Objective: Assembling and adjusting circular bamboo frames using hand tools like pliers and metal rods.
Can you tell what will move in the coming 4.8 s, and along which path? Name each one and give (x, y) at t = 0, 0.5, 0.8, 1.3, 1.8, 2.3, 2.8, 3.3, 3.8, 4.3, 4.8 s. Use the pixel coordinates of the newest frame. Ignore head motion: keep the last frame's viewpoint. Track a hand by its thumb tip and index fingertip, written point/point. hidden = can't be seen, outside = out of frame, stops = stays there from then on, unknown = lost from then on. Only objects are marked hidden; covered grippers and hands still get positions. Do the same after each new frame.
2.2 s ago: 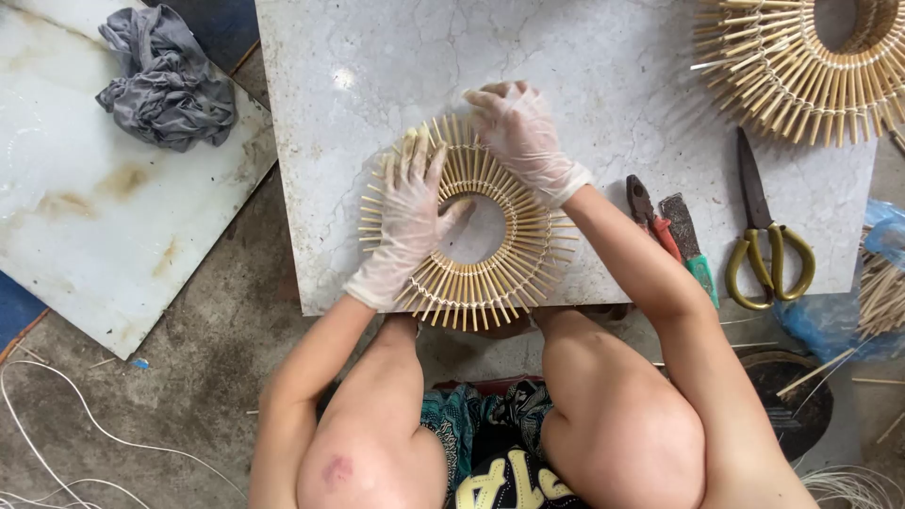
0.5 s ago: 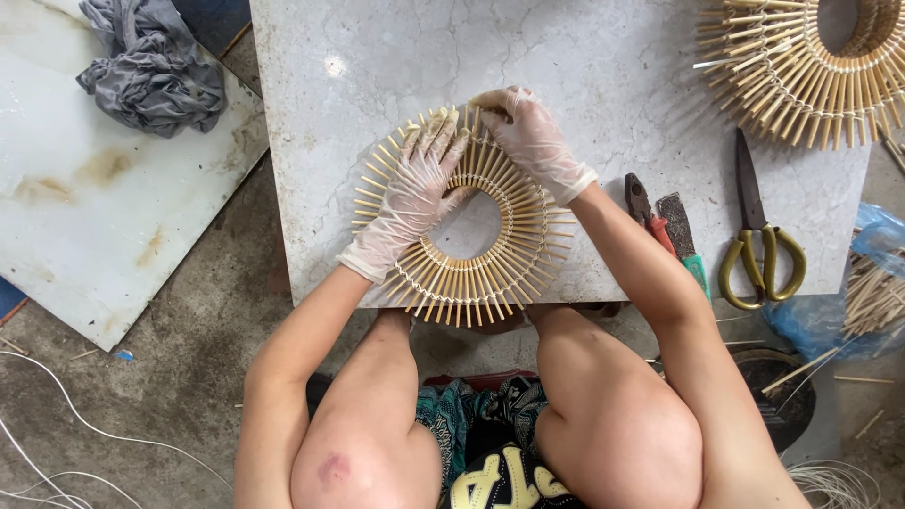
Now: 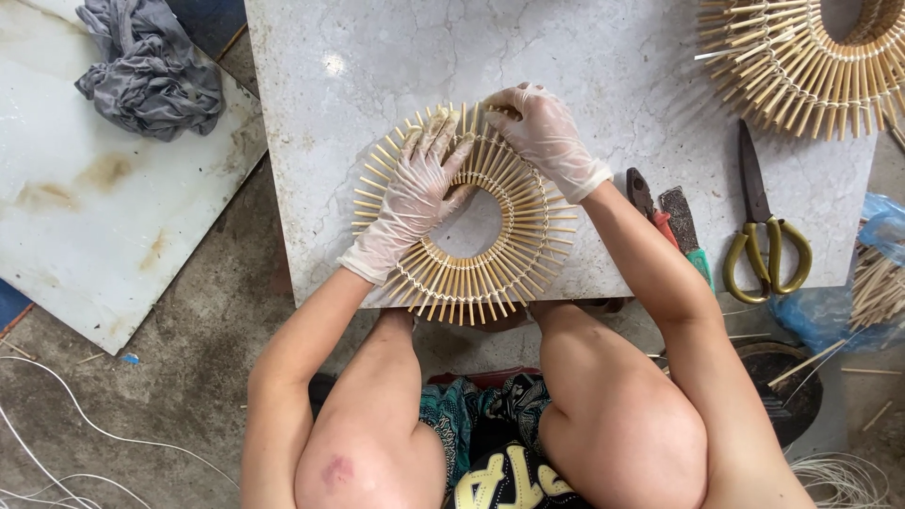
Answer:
circular bamboo spoke frame: (464, 216) (464, 218) (463, 218) (460, 215) (459, 215) (460, 204) (514, 240) (441, 201) (439, 205) (449, 249) (436, 209)
left hand: (471, 192)/(467, 135) (469, 192)/(468, 137) (475, 193)/(473, 131) (478, 191)/(476, 128) (479, 196)/(485, 135) (476, 226)/(486, 190) (492, 289)/(515, 243) (330, 163)/(322, 138) (483, 249)/(492, 191) (462, 306)/(452, 226) (351, 288)/(358, 228)
right hand: (490, 119)/(488, 103) (488, 120)/(482, 103) (501, 125)/(503, 105) (508, 118)/(511, 96) (523, 132)/(526, 113) (596, 117)/(601, 88) (832, 325)/(842, 292) (507, 356)/(496, 346) (473, 322)/(461, 311) (482, 335)/(467, 323) (575, 241)/(577, 206)

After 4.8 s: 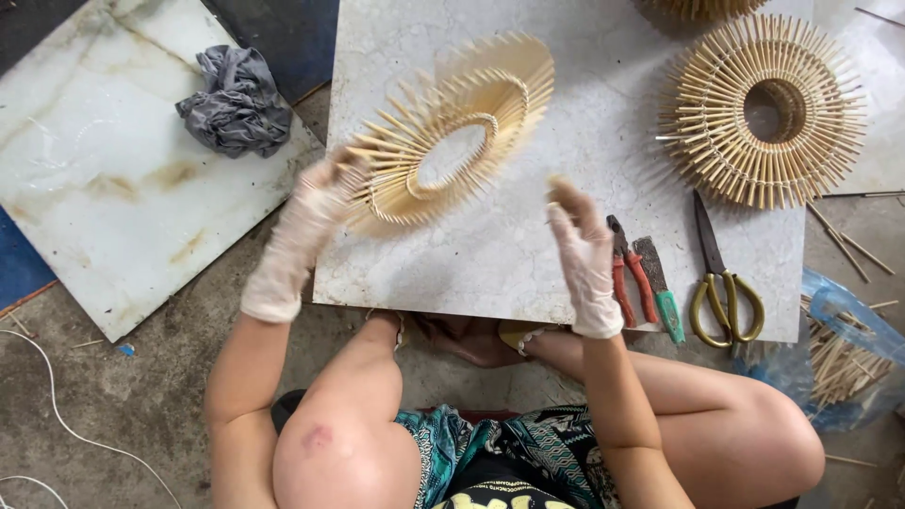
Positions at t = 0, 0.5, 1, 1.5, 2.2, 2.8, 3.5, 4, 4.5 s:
circular bamboo spoke frame: (450, 141) (476, 172) (479, 168) (481, 169) (482, 168) (510, 155) (766, 90) (769, 99) (779, 86)
left hand: (383, 179)/(394, 152) (363, 166)/(386, 165) (368, 163)/(393, 161) (372, 165)/(395, 165) (373, 167)/(396, 168) (404, 145)/(425, 148) (682, 27)/(688, 53) (709, 33)/(684, 49) (404, 82)/(402, 85)
right hand: (549, 209)/(552, 187) (575, 187)/(567, 183) (575, 176)/(569, 172) (576, 176)/(572, 166) (575, 176)/(570, 166) (608, 166)/(604, 160) (876, 114)/(865, 115) (881, 117)/(874, 116) (818, 73)/(812, 79)

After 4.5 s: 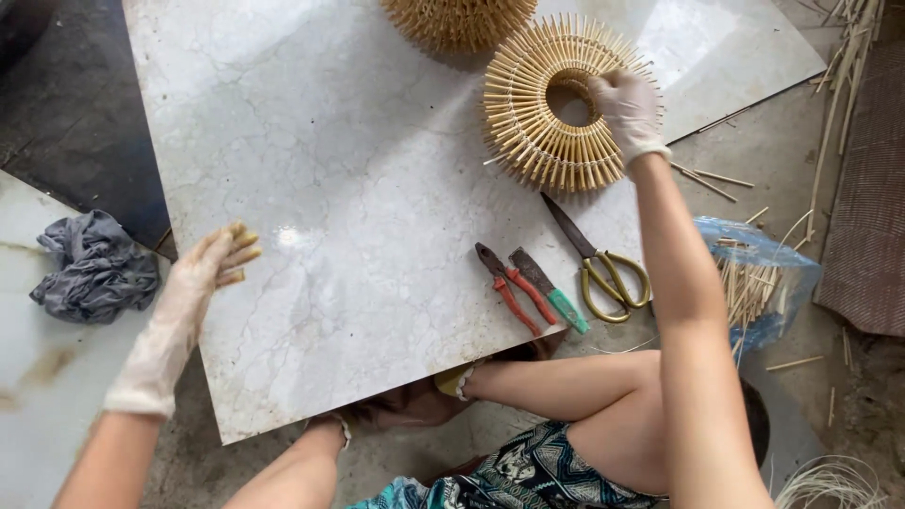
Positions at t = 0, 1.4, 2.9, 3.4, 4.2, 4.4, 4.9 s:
circular bamboo spoke frame: (570, 100) (564, 80) (571, 77) (542, 83) stops
left hand: (234, 233)/(244, 228) (203, 300)/(223, 287) (190, 324)/(209, 309) (248, 434)/(235, 432) (282, 427)/(277, 428) (276, 426)/(273, 427) outside
right hand: (592, 81)/(593, 84) (558, 99)/(559, 94) (547, 108)/(553, 98) (522, 138)/(530, 120) (706, 244)/(703, 232) (647, 251)/(641, 239) (550, 266)/(547, 244)

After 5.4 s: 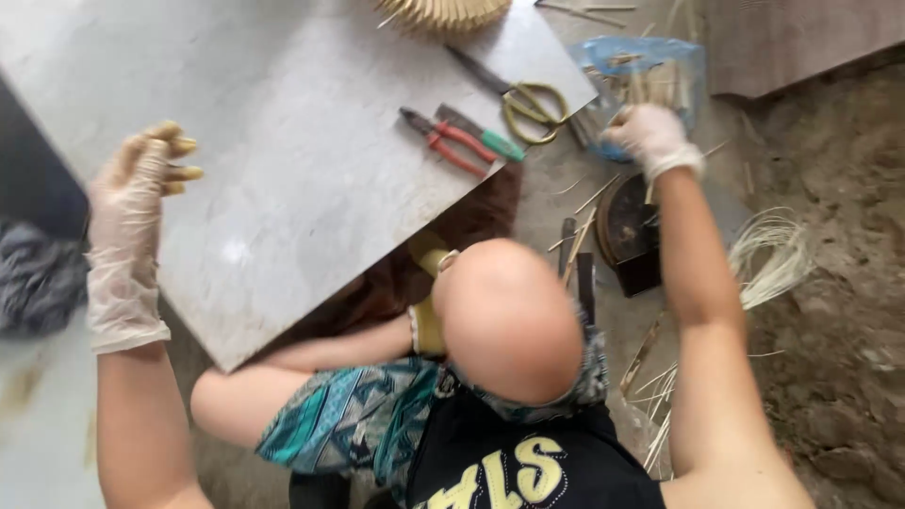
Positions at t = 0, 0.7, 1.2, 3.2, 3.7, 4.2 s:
left hand: (160, 141)/(173, 129) (375, 157)/(366, 133) (123, 224)/(114, 213) (96, 211)/(120, 202) (98, 241)/(114, 222) (132, 244)/(144, 226)
right hand: (606, 135)/(611, 129) (516, 133)/(517, 105) (575, 266)/(584, 271) unknown

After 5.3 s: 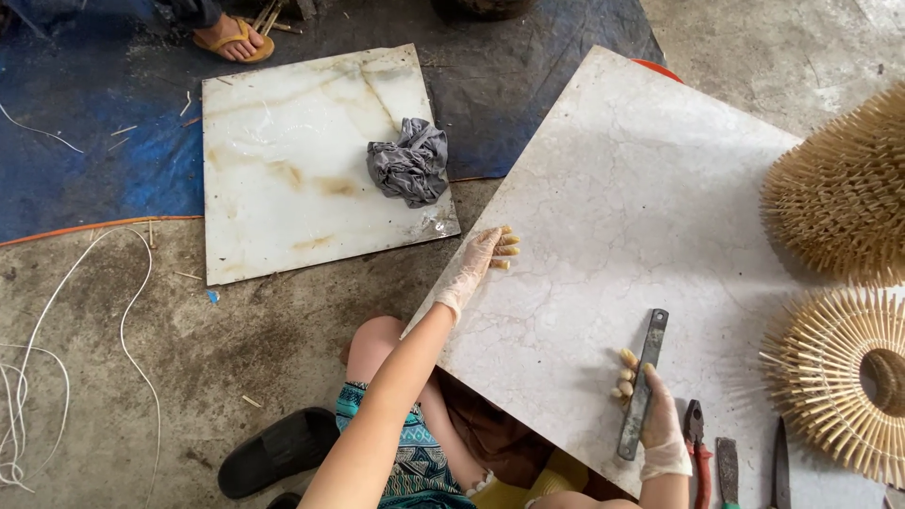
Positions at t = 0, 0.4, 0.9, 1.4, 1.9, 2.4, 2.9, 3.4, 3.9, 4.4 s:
crumpled grey cloth: (409, 163) (409, 163) (409, 163) (412, 146) (413, 152) (417, 140) (432, 138) (475, 153) (568, 347) (609, 190)
flat dark metal ruler: (642, 385) (645, 388) (639, 382) (648, 378) (657, 387) (655, 389) (674, 391) (672, 413) (666, 388) (676, 399)
left hand: (497, 229)/(509, 230) (503, 232)/(513, 233) (503, 227)/(508, 224) (419, 181)/(400, 156) (411, 170)/(408, 172) (433, 118)/(422, 102) (444, 175)/(408, 129) (461, 163)/(459, 140) (563, 425)/(573, 349) (632, 222)/(622, 174)
right hand: (649, 364)/(623, 355) (664, 374)/(629, 355) (660, 369)/(624, 348) (666, 368)/(630, 351) (671, 383)/(643, 372) (669, 380)/(642, 363) (673, 390)/(655, 373) (673, 409)/(655, 390) (664, 384)/(649, 367) (675, 389)/(660, 372)

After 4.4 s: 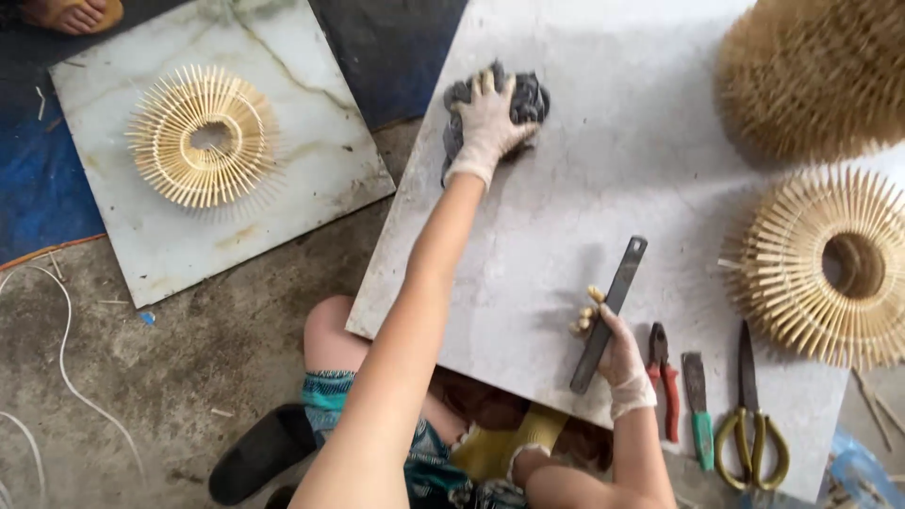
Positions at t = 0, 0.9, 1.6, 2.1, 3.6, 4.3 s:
crumpled grey cloth: (498, 109) (545, 241) (512, 289) (617, 244) (582, 109) (584, 295)
flat dark metal ruler: (608, 315) (612, 311) (618, 309) (655, 353) (622, 354) (644, 353)
left hand: (539, 132)/(516, 74) (567, 283)/(573, 244) (522, 352)/(508, 307) (627, 271)/(628, 235) (574, 144)/(563, 87) (570, 347)/(564, 291)
right hand: (605, 307)/(591, 290) (615, 300)/(597, 306) (620, 297)/(596, 302) (646, 344)/(625, 348) (618, 337)/(598, 341) (645, 341)/(620, 348)

